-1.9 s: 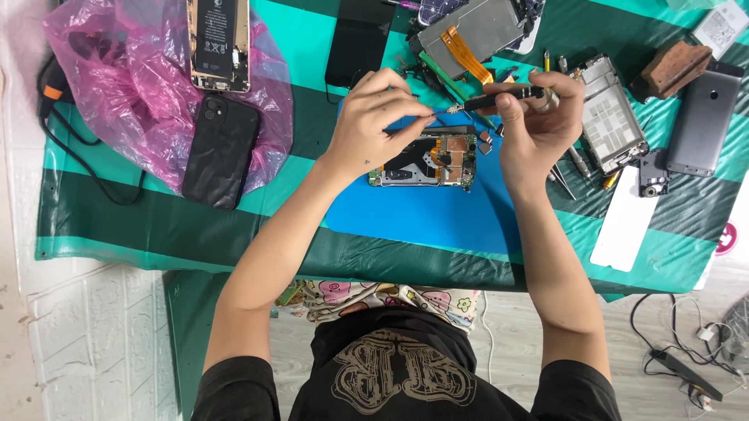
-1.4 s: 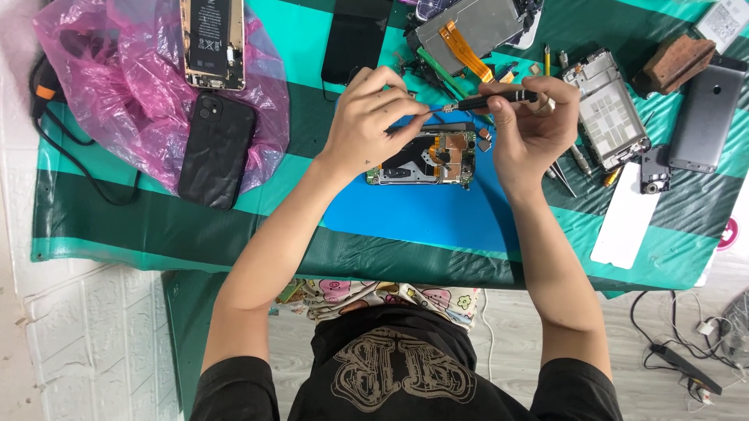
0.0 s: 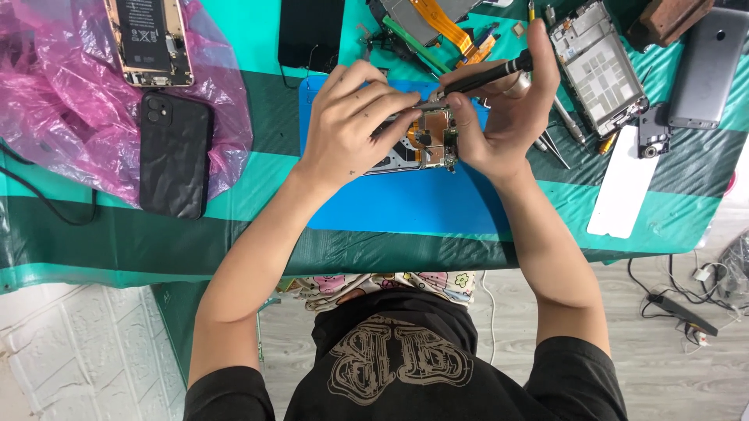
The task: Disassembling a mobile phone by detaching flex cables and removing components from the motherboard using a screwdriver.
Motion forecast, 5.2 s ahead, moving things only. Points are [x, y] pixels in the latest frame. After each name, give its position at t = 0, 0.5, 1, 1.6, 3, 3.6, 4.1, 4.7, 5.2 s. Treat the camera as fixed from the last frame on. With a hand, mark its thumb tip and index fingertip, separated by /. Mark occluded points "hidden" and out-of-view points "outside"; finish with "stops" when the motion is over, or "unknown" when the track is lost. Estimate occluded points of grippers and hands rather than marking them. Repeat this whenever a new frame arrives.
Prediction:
black precision screwdriver: [482, 76] [471, 87] [444, 121] hidden hidden hidden hidden hidden hidden
left hand: [423, 109]/[416, 96] [418, 183]/[414, 118] [409, 163]/[407, 117] [409, 156]/[414, 102] [406, 154]/[417, 101] [405, 155]/[417, 100] [412, 152]/[416, 105] [405, 155]/[416, 105] [406, 157]/[415, 105]
right hand: [456, 97]/[532, 44] [452, 108]/[493, 37] [424, 143]/[429, 97] [411, 148]/[415, 125] [404, 153]/[408, 131] [405, 161]/[403, 142] [408, 176]/[399, 157] [418, 152]/[409, 153] [414, 152]/[411, 147]

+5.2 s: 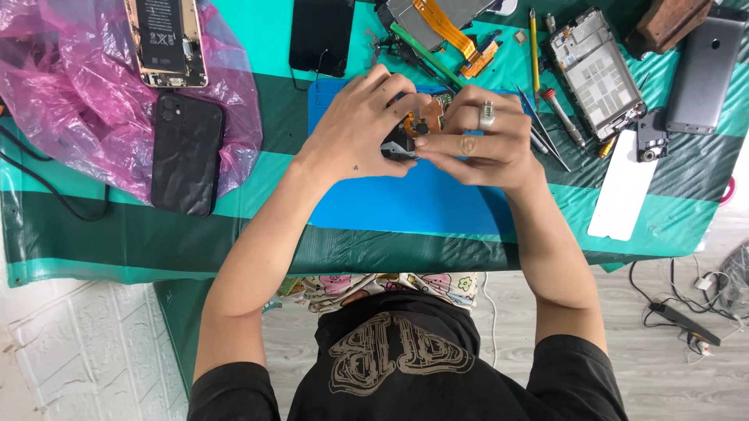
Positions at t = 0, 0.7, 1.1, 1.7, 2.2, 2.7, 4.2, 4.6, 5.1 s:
right hand: [420, 149]/[418, 144] [423, 150]/[410, 148] [429, 148]/[412, 147] [420, 163]/[413, 159] [432, 150]/[410, 148] [430, 160]/[417, 154] [424, 163]/[428, 160] [442, 148]/[426, 153] [420, 167]/[428, 157]

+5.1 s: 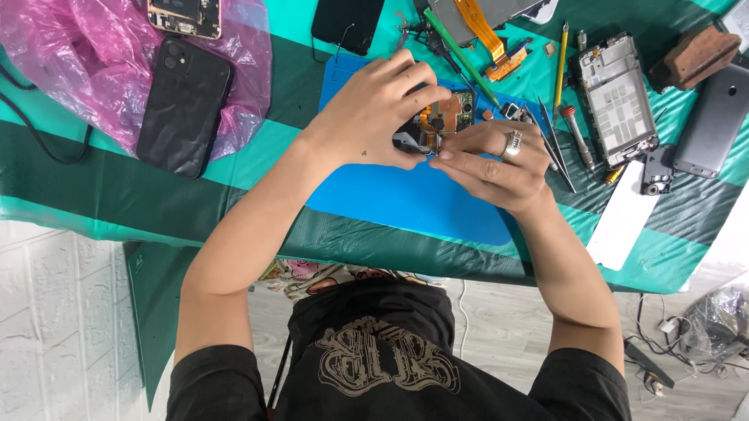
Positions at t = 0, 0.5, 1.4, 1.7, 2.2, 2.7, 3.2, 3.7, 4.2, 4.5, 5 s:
opened phone with exposed motherboard: [419, 125] [419, 124] [419, 125] [420, 125] [419, 124] [419, 126] [419, 125] [412, 131] [416, 151] stops
black precision screwdriver: hidden hidden hidden hidden hidden [555, 127] [561, 90] [562, 94] [541, 88] [534, 88] [499, 112]
left hand: [426, 151]/[444, 95] [424, 149]/[443, 96] [423, 152]/[443, 95] [424, 149]/[443, 96] [425, 149]/[445, 98] [417, 160]/[450, 85] [420, 154]/[452, 89] [414, 167]/[452, 81] [408, 186]/[472, 107] [411, 192]/[475, 116] [423, 87]/[438, 75]
right hand: [431, 161]/[442, 151] [437, 153]/[435, 153] [441, 150]/[439, 146] [435, 157]/[435, 149] [429, 162]/[435, 154] [543, 126]/[578, 115] [549, 92]/[564, 72] [555, 94]/[559, 76] [523, 79]/[538, 59] [512, 76]/[522, 58] [488, 109]/[477, 103]

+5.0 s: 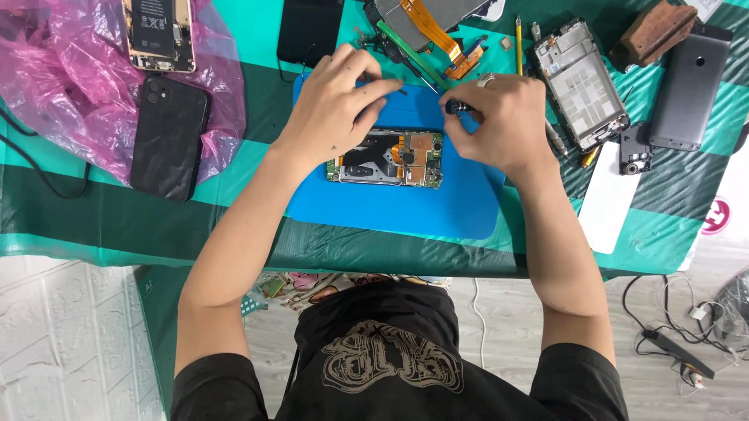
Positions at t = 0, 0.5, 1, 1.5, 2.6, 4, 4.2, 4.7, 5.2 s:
black precision screwdriver: [463, 109] [468, 116] [465, 115] [465, 132] [460, 148] [467, 136] [468, 131] [468, 119] [482, 92]
tiny thin black strip: [401, 92] [390, 103] [393, 105] [410, 112] [413, 122] [415, 137] [414, 127] [417, 110] [395, 95]
left hand: [386, 94]/[398, 81] [388, 97]/[381, 98] [389, 95]/[380, 90] [407, 115]/[402, 111] [404, 118]/[399, 81] [407, 133]/[406, 102] [404, 126]/[404, 100] [411, 122]/[408, 101] [385, 88]/[395, 87]
right hand: [452, 107]/[441, 102] [454, 118]/[449, 112] [455, 112]/[452, 112] [418, 121]/[423, 111] [427, 117]/[421, 122] [420, 149]/[421, 140] [422, 129]/[426, 122] [419, 116]/[425, 110] [454, 75]/[453, 74]

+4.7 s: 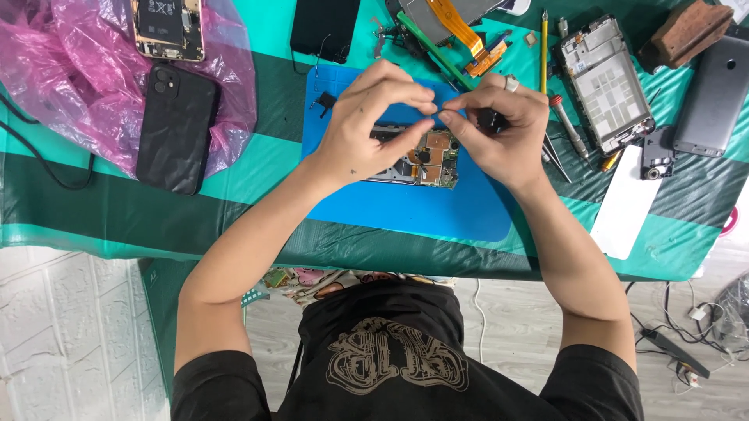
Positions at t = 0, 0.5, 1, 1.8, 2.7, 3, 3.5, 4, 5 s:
black precision screwdriver: [491, 119] [507, 90] [498, 90] [502, 86] [498, 83] [496, 84] [492, 85] [490, 87] [487, 89]
tiny thin black strip: [439, 109] [415, 91] [413, 97] [409, 104] hidden hidden hidden hidden hidden
left hand: [433, 121]/[432, 100] [405, 84]/[415, 83] [411, 102]/[409, 96] [410, 94]/[406, 91] [423, 159]/[423, 156] [419, 162]/[421, 153] [419, 161]/[419, 152] [420, 158]/[413, 155] [418, 160]/[412, 167]
right hand: [439, 114]/[446, 108] [477, 71]/[477, 70] [477, 73]/[474, 72] [488, 76]/[485, 63] [487, 76]/[487, 63] [484, 77]/[484, 64] [479, 78]/[480, 66] [475, 79]/[475, 67] [472, 81]/[472, 69]

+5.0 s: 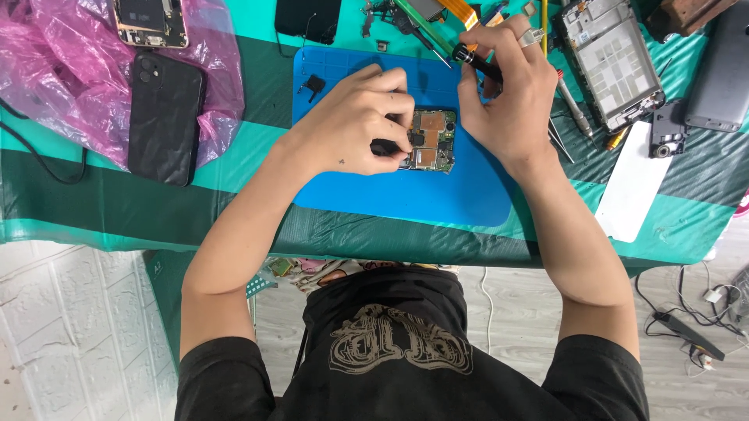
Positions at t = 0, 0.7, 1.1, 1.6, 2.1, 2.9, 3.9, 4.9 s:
opened phone with exposed motherboard: [399, 140] [399, 140] [399, 140] [399, 140] [399, 140] [399, 124] [417, 104] [408, 67]
black precision screwdriver: [481, 66] [475, 66] [471, 69] [482, 62] [466, 85] [510, 76] hidden hidden
left hand: [412, 144]/[406, 151] [413, 143]/[409, 149] [413, 144]/[404, 152] [414, 139]/[400, 151] [414, 145]/[405, 151] [397, 162]/[417, 81] [395, 144]/[425, 38] [387, 117]/outside
right hand: [466, 57]/[464, 45] [462, 58]/[457, 46] [459, 61]/[455, 50] [465, 50]/[471, 45] [455, 82]/[454, 65] [479, 55]/[477, 33] [517, 55]/[506, 9] [580, 157]/[546, 173]

